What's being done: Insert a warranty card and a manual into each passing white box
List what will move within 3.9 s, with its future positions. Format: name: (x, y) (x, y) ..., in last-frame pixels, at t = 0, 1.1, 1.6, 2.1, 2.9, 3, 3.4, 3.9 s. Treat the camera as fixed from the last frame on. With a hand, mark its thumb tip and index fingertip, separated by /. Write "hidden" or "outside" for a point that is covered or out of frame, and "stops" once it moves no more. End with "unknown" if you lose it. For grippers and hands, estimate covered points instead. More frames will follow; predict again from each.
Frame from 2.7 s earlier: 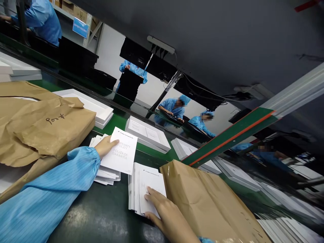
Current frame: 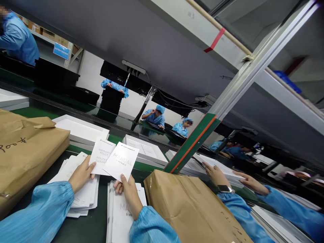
white warranty card: (102, 157) (103, 157) (86, 137) (76, 130) (55, 127) stops
white manual booklet: (122, 162) (130, 162) (128, 161) (123, 162) (108, 139) (107, 139) (111, 140) (111, 140)
left hand: (98, 162)/(98, 160) (97, 163)/(96, 158) (85, 129)/(85, 129) (85, 135)/(85, 131) (84, 164)/(81, 154) stops
right hand: (123, 172)/(118, 172) (128, 172)/(127, 170) (127, 170)/(125, 173) (124, 169)/(124, 171) (115, 138)/(114, 138) (116, 140)/(116, 139) (114, 149)/(115, 148) (117, 150)/(117, 151)

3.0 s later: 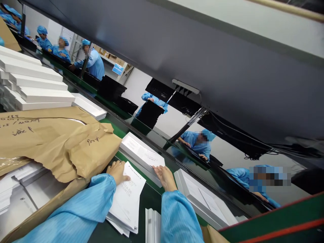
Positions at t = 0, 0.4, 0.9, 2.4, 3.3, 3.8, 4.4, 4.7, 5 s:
white manual booklet: (150, 159) (203, 203) stops
white warranty card: (127, 196) (127, 196) (127, 196) (150, 177) (148, 182) (150, 181) (150, 183) stops
white manual booklet: hidden hidden hidden outside (164, 191) hidden hidden hidden hidden
white manual booklet: hidden hidden hidden outside (174, 214) (166, 194) (166, 197) stops
left hand: (130, 179)/(126, 165) (128, 177)/(126, 166) (128, 178)/(126, 166) (148, 184)/(147, 179) (150, 198)/(152, 184) stops
right hand: (160, 163)/(159, 161) (156, 172)/(155, 170) (159, 174)/(157, 175) outside (170, 208)/(168, 198) (169, 211)/(163, 205) (167, 211)/(158, 209) stops

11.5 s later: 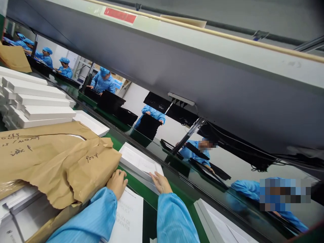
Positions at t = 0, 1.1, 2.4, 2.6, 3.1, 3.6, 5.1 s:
white warranty card: (127, 218) (125, 219) (141, 209) (141, 207) (142, 210) (142, 211) (142, 213)
white manual booklet: (149, 167) (181, 202) stops
left hand: (126, 180)/(126, 177) (135, 200)/(135, 200) (143, 192)/(145, 189) (142, 193)/(143, 191) (143, 196)/(144, 193) stops
right hand: (158, 170)/(151, 177) outside/(128, 241) outside outside outside outside outside

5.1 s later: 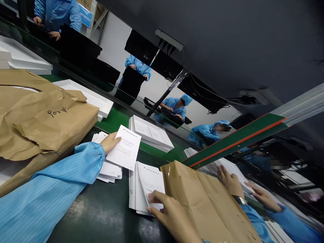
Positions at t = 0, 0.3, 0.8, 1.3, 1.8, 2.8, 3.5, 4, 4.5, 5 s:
white warranty card: (124, 148) (124, 148) (124, 148) (124, 148) (123, 148) (128, 144) (127, 115) (116, 113) (110, 109) (109, 108)
white manual booklet: (151, 187) (152, 188) (153, 188) (153, 189) (160, 170) (146, 144) (158, 147) (151, 146) (150, 147) (144, 125)
left hand: (123, 137)/(125, 135) (124, 137)/(125, 136) (123, 137)/(125, 136) (123, 138)/(125, 136) (121, 137)/(123, 136) (133, 146)/(133, 141) (120, 123)/(122, 120) (114, 104)/(115, 108) (116, 106)/(114, 105) (107, 109)/(110, 109)
right hand: (151, 205)/(150, 203) (152, 207)/(152, 204) (152, 208)/(154, 202) (152, 207)/(154, 202) (165, 174)/(164, 182) (147, 155)/(143, 151) (156, 153)/(152, 152) (154, 152)/(147, 152) (152, 153)/(147, 152) (146, 130)/(146, 129)

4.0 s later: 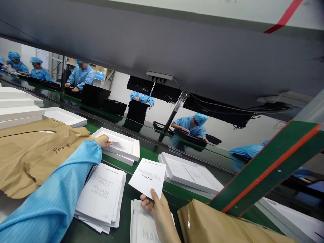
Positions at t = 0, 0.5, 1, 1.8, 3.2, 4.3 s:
white warranty card: (115, 142) (110, 140) (104, 139) (106, 141) (106, 141) hidden
white manual booklet: (148, 178) (147, 179) (139, 152) (129, 149) (129, 149) hidden
white warranty card: (103, 192) (103, 192) (103, 192) (103, 192) (120, 180) (118, 172)
white manual booklet: (148, 231) (148, 231) (148, 231) hidden outside (126, 175)
left hand: (113, 134)/(115, 138) (114, 136)/(113, 135) (101, 140)/(104, 140) (97, 150)/(101, 150) (115, 170)/(119, 167) (117, 172)/(120, 163)
right hand: (152, 186)/(148, 186) (149, 187)/(147, 187) (143, 158)/(143, 158) (136, 159)/(136, 155) outside (132, 184)/(139, 173)

